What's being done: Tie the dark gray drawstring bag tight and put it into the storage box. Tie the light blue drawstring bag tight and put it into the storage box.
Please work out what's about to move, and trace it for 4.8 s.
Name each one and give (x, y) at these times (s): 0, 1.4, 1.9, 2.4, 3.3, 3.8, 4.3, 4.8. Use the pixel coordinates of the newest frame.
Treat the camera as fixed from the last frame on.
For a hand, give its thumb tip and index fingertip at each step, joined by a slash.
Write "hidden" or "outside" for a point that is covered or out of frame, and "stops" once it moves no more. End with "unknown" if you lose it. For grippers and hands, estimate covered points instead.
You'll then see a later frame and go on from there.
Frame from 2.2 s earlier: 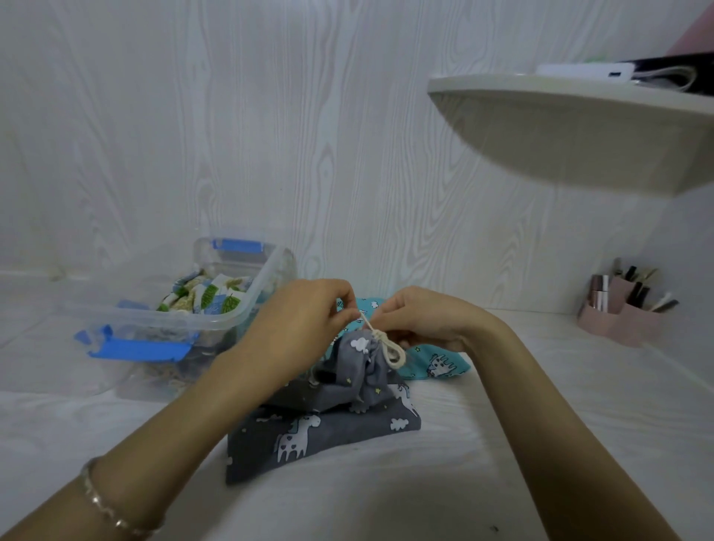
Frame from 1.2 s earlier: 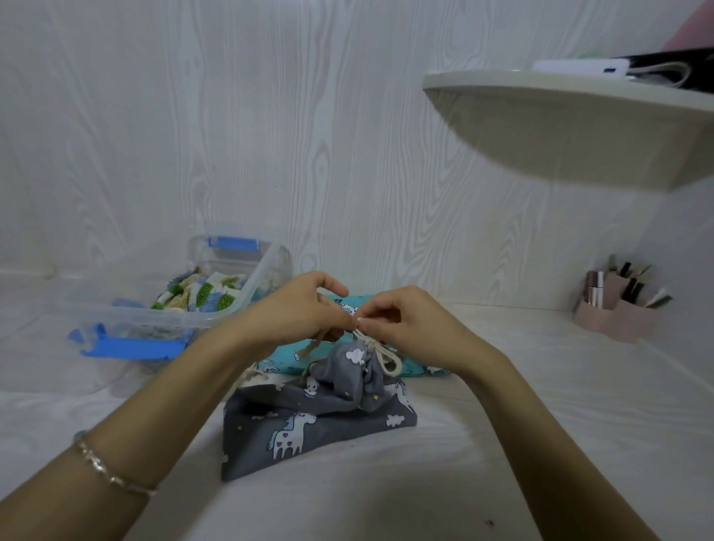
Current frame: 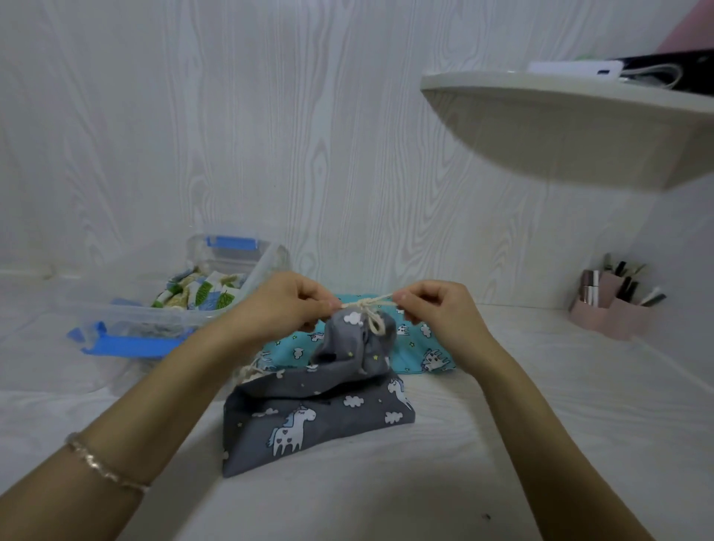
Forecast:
dark gray drawstring bag: (326, 396) (330, 145) (195, 163) (146, 257) (192, 269) (197, 271) (202, 272) (200, 278)
light blue drawstring bag: (399, 348) (399, 348) (399, 348) (399, 348) (399, 348) (399, 348) (399, 348) (357, 338)
left hand: (340, 305)/(344, 313) (293, 191)/(371, 238) (203, 158)/(246, 187) (180, 197)/(193, 234) (192, 326)/(213, 310) unknown
right hand: (393, 298)/(391, 306) (358, 34)/(350, 41) (222, 139)/(223, 154) (156, 275)/(177, 280) (243, 259)/(245, 251) unknown

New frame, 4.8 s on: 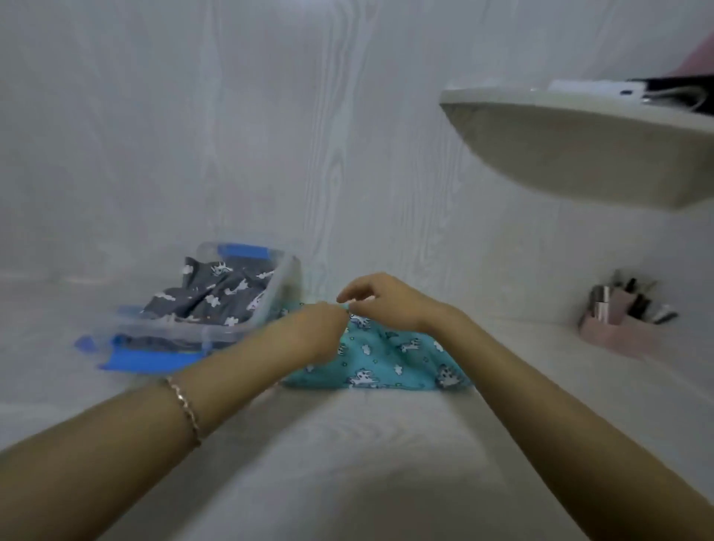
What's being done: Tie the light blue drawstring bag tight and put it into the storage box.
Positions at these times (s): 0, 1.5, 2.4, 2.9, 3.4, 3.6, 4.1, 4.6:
light blue drawstring bag: (382, 357) (420, 342) (419, 355) (410, 390) (406, 397) (404, 396) (413, 399) (421, 404)
left hand: (328, 336)/(335, 331) (354, 336)/(352, 329) (274, 224)/(278, 243) (404, 270)/(409, 290) (410, 299)/(390, 339) (400, 313)/(398, 354) (352, 265)/(360, 289) (407, 342)/(401, 368)
right hand: (352, 308)/(339, 304) (467, 282)/(446, 290) (497, 305)/(495, 310) (356, 337)/(351, 347) (397, 309)/(404, 333) (391, 311)/(395, 339) (396, 311)/(383, 323) (407, 305)/(391, 326)

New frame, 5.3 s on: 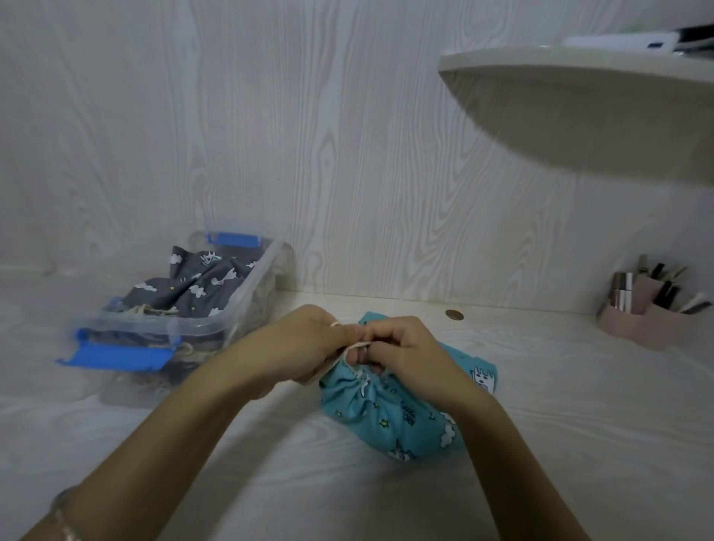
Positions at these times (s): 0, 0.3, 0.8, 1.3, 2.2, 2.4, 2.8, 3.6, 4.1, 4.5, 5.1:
light blue drawstring bag: (402, 406) (407, 406) (403, 396) (390, 394) (404, 410) (402, 407) (394, 393) (402, 392) (398, 401) (390, 398) (390, 389)
left hand: (364, 324)/(336, 354) (386, 308)/(362, 337) (376, 315)/(349, 341) (342, 357)/(314, 356) (386, 322)/(396, 309) (385, 341)/(380, 325) (378, 316)/(370, 315) (395, 319)/(392, 318) (382, 327)/(375, 344) (380, 330)/(358, 351) (370, 309)/(364, 333)
right hand: (357, 352)/(346, 363) (370, 355)/(361, 327) (471, 276)/(451, 295) (415, 294)/(400, 298) (375, 327)/(375, 361) (379, 323)/(392, 361) (381, 305)/(386, 345) (391, 301)/(377, 324) (383, 330)/(369, 317) (381, 329)/(364, 335) (367, 320)/(383, 314)

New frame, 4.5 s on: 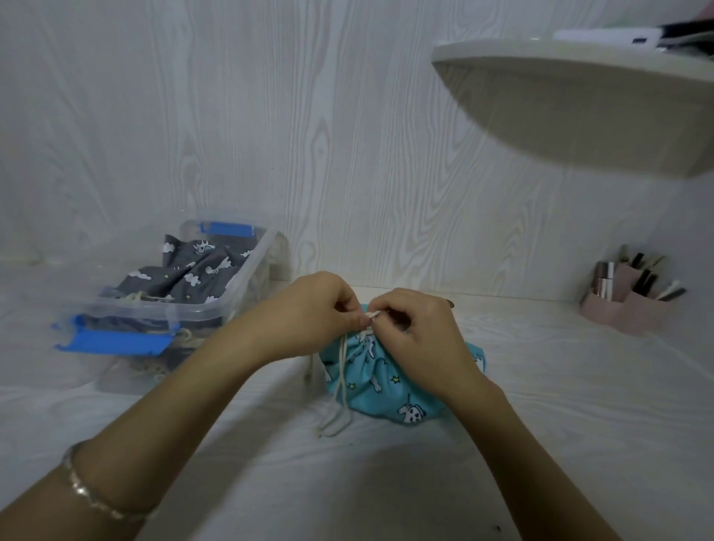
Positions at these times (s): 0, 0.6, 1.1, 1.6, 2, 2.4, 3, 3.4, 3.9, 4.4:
light blue drawstring bag: (385, 379) (385, 371) (393, 362) (401, 392) (403, 396) (401, 392) (399, 394) (395, 396) (393, 396) (389, 386)
left hand: (376, 315)/(354, 336) (366, 295)/(360, 318) (362, 303)/(366, 309) (372, 322)/(373, 326) (368, 332)/(366, 333) (357, 309)/(356, 311) (384, 336)/(393, 296) (373, 337)/(359, 326) (380, 332)/(377, 326) (364, 312)/(350, 337)
right hand: (376, 314)/(360, 320) (363, 306)/(379, 300) (407, 297)/(403, 313) (373, 328)/(366, 349) (360, 350)/(357, 368) (349, 351)/(352, 357) (372, 350)/(364, 350) (371, 338)/(366, 319) (379, 338)/(367, 343) (370, 315)/(366, 319)

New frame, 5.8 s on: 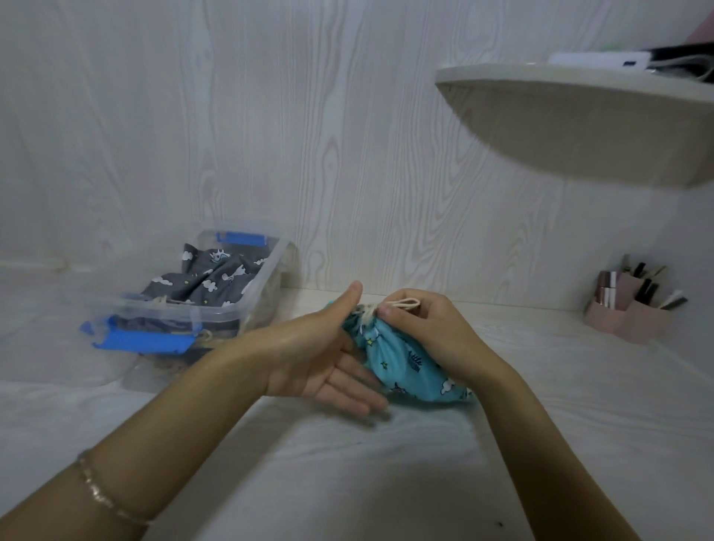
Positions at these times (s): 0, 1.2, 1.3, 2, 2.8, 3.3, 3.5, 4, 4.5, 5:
light blue drawstring bag: (408, 360) (371, 225) (343, 201) (105, 208) (161, 254) (167, 256) (184, 257) (197, 274) (205, 274) (217, 287)
left hand: (363, 285)/(386, 370) (308, 149)/(349, 166) (248, 130)/(306, 150) (51, 202)/(112, 205) (96, 199)/(116, 232) (111, 222)/(57, 171) (166, 238)/(145, 272) (197, 309)/(212, 268) (199, 332)/(210, 306) unknown
right hand: (377, 308)/(374, 318) (369, 259)/(359, 256) (370, 218)/(349, 219) (199, 246)/(173, 246) (233, 268)/(256, 271) (235, 252)/(239, 241) (236, 237)/(224, 224) (238, 294)/(228, 256) (230, 306)/(220, 265) (211, 313)/(186, 256)

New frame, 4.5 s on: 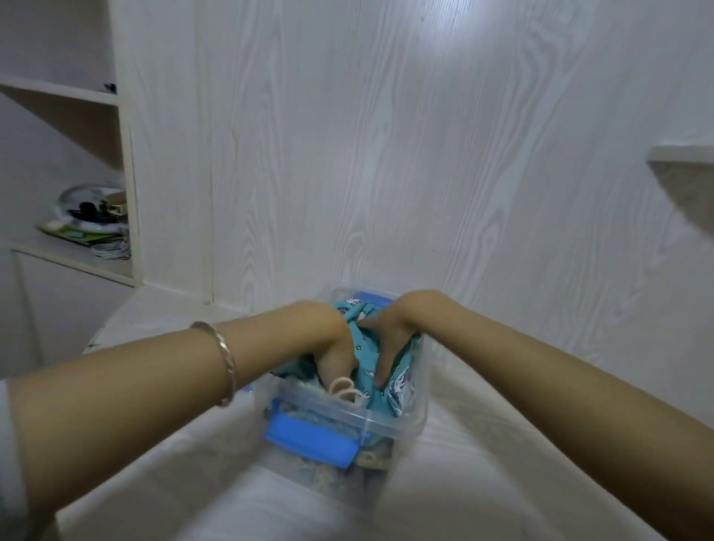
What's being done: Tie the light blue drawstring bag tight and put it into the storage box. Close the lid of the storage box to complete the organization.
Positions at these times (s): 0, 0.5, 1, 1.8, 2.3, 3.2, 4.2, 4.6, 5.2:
light blue drawstring bag: (366, 357) (371, 369) (345, 363) stops
clear box lid with blue handle: (240, 393) (240, 393) (240, 393) (234, 379) (250, 284) (345, 341) (441, 362) (561, 418) (582, 428)
clear plastic storage box: (341, 411) (341, 411) (341, 411) (341, 411) (341, 411) (344, 386) (426, 418) (513, 475) (521, 486)
right hand: (374, 389)/(357, 331) (349, 389)/(326, 316) (345, 349)/(341, 293) (345, 311)/(338, 293) (360, 309)/(354, 290) (447, 304)/(446, 292) (535, 362)/(551, 357) (678, 473)/outside (689, 475)/outside

